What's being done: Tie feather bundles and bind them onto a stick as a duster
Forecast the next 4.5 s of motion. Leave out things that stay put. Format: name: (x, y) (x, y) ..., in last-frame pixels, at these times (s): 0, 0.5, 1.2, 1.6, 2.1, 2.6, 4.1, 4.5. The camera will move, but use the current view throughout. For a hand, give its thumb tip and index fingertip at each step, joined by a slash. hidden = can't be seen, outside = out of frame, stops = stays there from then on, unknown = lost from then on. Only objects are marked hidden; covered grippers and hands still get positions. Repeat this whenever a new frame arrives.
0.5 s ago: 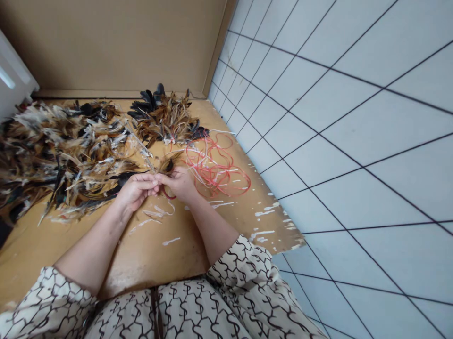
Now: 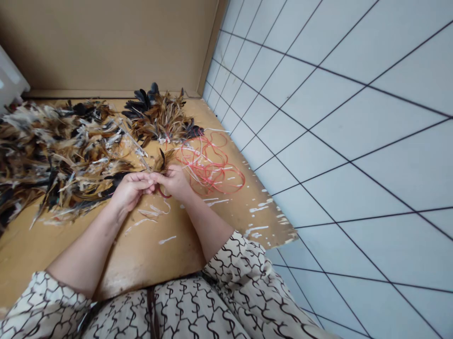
brown and black feather bundle: (160, 164) (162, 170) (145, 158) (151, 163) (150, 162) (146, 161) (156, 166) (141, 161)
left hand: (157, 182)/(155, 180) (157, 183)/(153, 181) (150, 177)/(146, 176) (153, 181)/(148, 178) (155, 180)/(150, 179) (152, 178)/(148, 177) (156, 180)/(152, 182) (142, 173)/(138, 177)
right hand: (146, 174)/(153, 177) (166, 154)/(170, 161) (209, 157)/(207, 160) (224, 145)/(222, 148) (160, 179)/(160, 185) (151, 188)/(153, 193) (156, 185)/(158, 188) (162, 178)/(161, 180)

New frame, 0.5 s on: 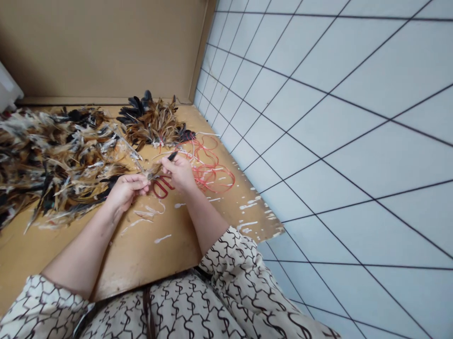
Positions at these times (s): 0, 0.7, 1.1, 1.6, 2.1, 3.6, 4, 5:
brown and black feather bundle: (156, 170) (140, 159) (146, 165) (145, 163) (141, 162) (150, 167) (136, 163) (121, 158)
left hand: (152, 183)/(148, 182) (145, 177)/(141, 177) (148, 181)/(143, 179) (149, 180)/(145, 180) (147, 179)/(143, 178) (151, 180)/(147, 182) (137, 174)/(134, 178) (127, 171)/(123, 173)
right hand: (159, 155)/(164, 163) (200, 158)/(199, 161) (213, 147)/(212, 149) (154, 179)/(155, 185) (146, 189)/(148, 194) (151, 186)/(153, 189) (156, 179)/(156, 181) (185, 170)/(183, 173)

